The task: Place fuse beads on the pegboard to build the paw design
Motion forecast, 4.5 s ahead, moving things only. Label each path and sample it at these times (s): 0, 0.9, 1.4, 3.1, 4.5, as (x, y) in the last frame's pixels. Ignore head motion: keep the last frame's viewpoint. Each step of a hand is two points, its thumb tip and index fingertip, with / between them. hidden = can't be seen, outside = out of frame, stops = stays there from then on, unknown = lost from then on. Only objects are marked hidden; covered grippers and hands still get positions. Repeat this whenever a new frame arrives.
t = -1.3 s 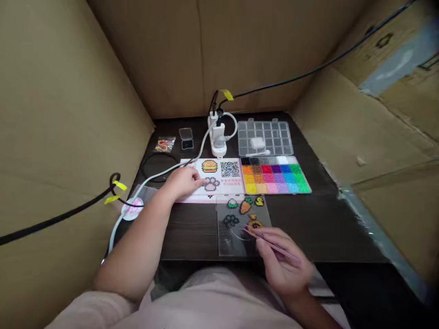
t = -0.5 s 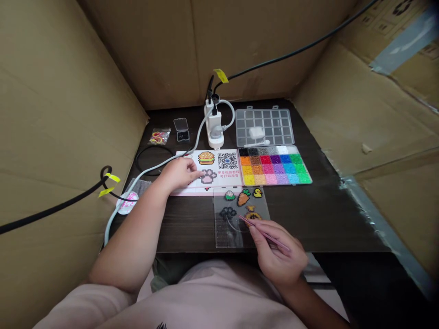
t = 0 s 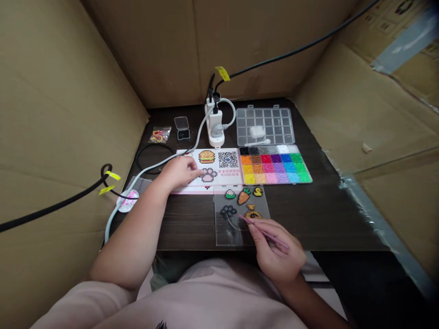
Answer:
pink tweezers: (265, 232) (265, 232) (264, 233) (301, 143) (275, 198)
right hand: (253, 224)/(251, 227) (252, 223)/(250, 227) (252, 223)/(249, 226) (282, 141)/(291, 145) (269, 198)/(273, 196)

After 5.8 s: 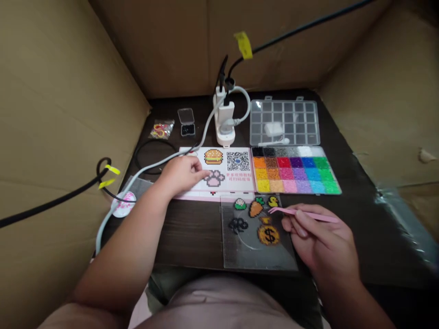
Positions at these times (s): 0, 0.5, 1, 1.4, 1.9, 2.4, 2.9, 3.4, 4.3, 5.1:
right hand: (293, 211)/(296, 208) (294, 211)/(295, 207) (292, 209)/(295, 207) (292, 210)/(295, 208) (289, 209)/(293, 207) (288, 210)/(293, 209) (291, 211)/(296, 208) (290, 213)/(294, 207) (290, 212)/(296, 210) (285, 216)/(293, 215)

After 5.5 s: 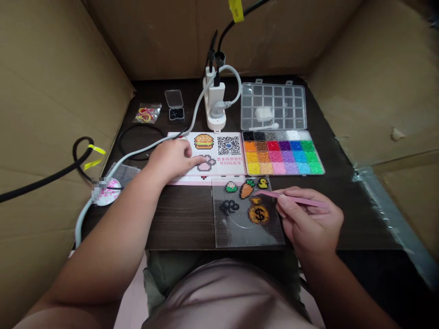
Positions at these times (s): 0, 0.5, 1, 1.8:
pink tweezers: (291, 199) (293, 203) (290, 246) (270, 241)
right hand: (277, 195)/(283, 194) (276, 199)/(282, 198) (270, 234)/(270, 235) (260, 232)/(256, 236)

